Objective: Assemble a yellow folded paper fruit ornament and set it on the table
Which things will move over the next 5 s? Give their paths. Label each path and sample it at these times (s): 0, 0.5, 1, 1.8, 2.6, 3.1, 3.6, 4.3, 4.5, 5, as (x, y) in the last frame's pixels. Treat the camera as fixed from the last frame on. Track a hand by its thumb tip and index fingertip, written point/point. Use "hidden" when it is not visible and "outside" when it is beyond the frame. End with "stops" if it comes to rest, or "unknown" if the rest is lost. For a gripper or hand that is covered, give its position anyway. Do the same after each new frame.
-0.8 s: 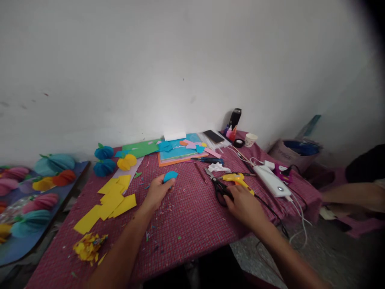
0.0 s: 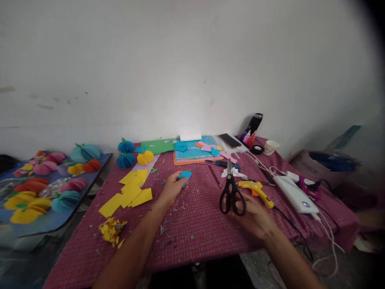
black-handled scissors: (231, 191) (185, 172) (191, 171) (186, 176) (187, 179) stops
folded blue paper piece: (185, 174) (174, 172) (180, 172) (167, 168) stops
left hand: (189, 178)/(187, 180) (178, 169)/(179, 169) (183, 170)/(182, 173) (174, 169)/(172, 172) stops
right hand: (235, 204)/(229, 198) (186, 180)/(183, 174) (185, 173)/(185, 175) (186, 183)/(182, 178) (185, 182)/(184, 184) stops

